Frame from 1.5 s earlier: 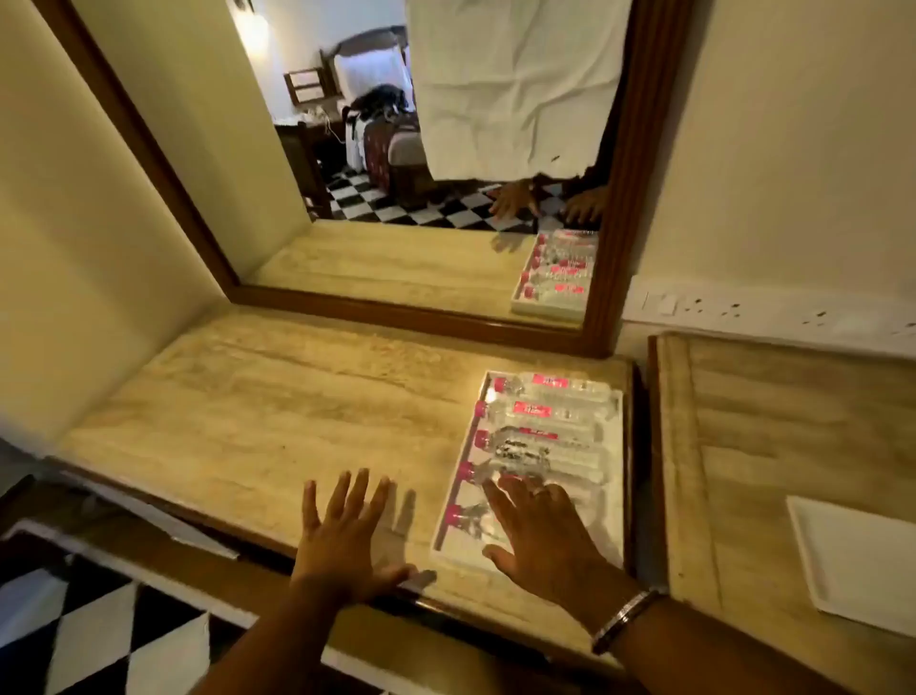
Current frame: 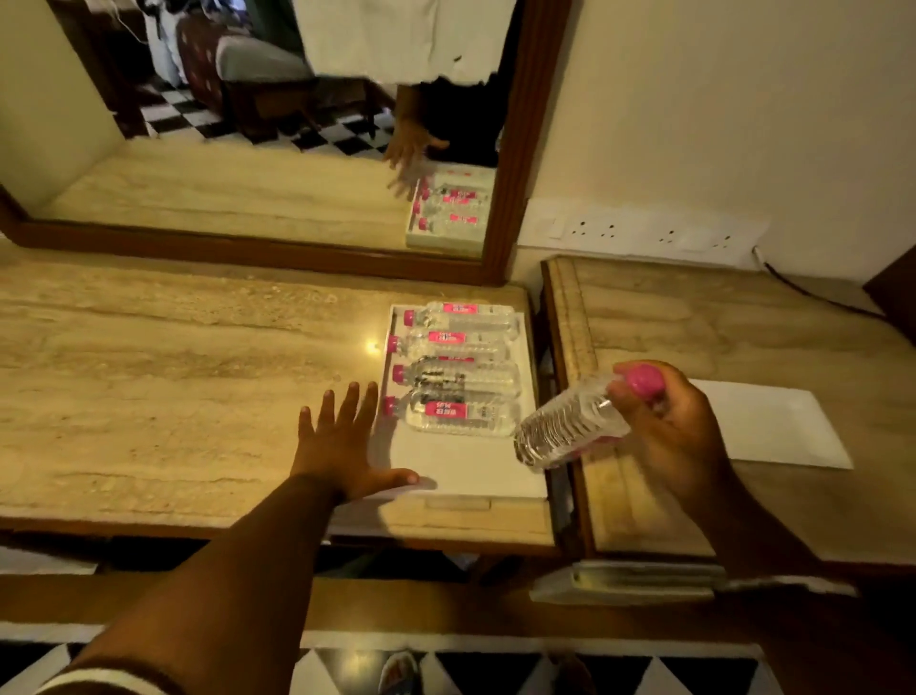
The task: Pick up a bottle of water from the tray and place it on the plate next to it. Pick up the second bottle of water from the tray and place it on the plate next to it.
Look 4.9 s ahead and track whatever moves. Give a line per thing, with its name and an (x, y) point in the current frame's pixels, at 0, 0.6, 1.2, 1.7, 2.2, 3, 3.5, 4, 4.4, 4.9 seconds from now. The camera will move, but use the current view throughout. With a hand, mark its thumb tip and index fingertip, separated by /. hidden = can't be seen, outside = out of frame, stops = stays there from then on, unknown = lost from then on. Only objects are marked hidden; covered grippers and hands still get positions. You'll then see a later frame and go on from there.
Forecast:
clear water bottle with pink cap: (581, 418) (819, 399) (761, 393) (739, 398) stops
clear water bottle with pink cap: (455, 414) (455, 414) (455, 414) (455, 414) (455, 414) (450, 393) (500, 420) (546, 441) (780, 519) (887, 410)
left hand: (419, 474)/(366, 380) (743, 493)/(648, 395) (724, 502)/(639, 411) (654, 500)/(592, 412) (387, 498)/(331, 421) (375, 506)/(348, 417) (378, 502)/(347, 415) (384, 505)/(352, 412) (588, 473)/(531, 381) (741, 494)/(649, 411)
right hand: (611, 388)/(610, 373) (851, 361)/(859, 343) (822, 351)/(796, 337) (751, 491)/(749, 466) (449, 464)/(449, 390) (408, 383)/(427, 369) (481, 392)/(511, 378) (568, 404)/(586, 399) (838, 493)/(833, 466) outside

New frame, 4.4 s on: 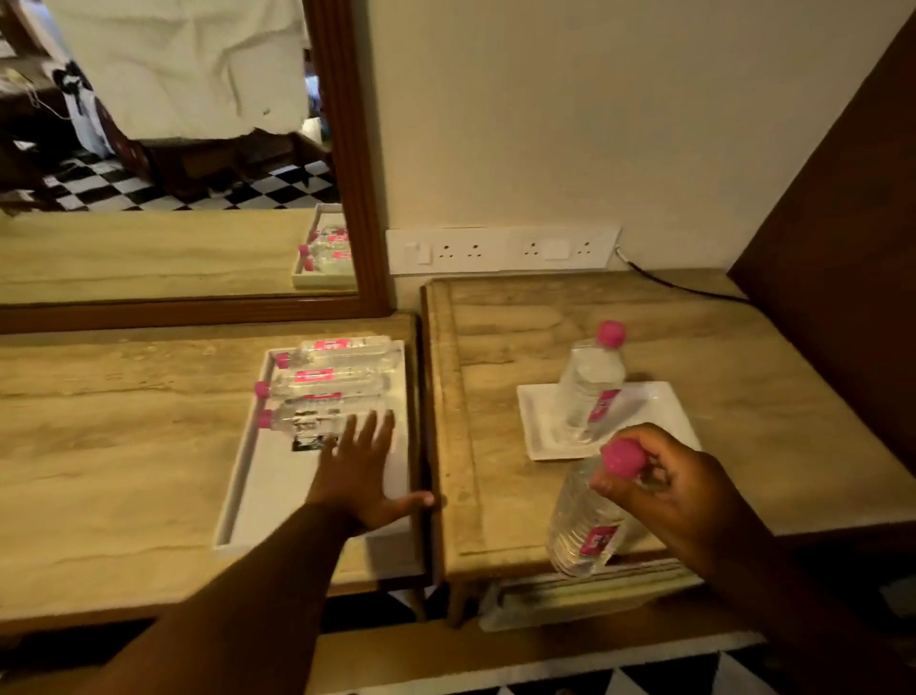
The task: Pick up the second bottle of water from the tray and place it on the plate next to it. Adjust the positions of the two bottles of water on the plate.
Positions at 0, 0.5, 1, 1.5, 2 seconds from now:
clear water bottle with pink cap: (591, 387) (591, 387) (591, 387) (585, 394) (567, 391)
clear water bottle with pink cap: (593, 513) (705, 388) (654, 388) (643, 387) (629, 395)
left hand: (433, 493)/(386, 406) (591, 490)/(507, 419) (593, 493)/(507, 420) (624, 439)/(552, 390) (600, 427)/(569, 405)
right hand: (597, 482)/(601, 455) (731, 351)/(738, 332) (665, 347)/(679, 334) (652, 426)/(660, 367) (636, 434)/(641, 395)

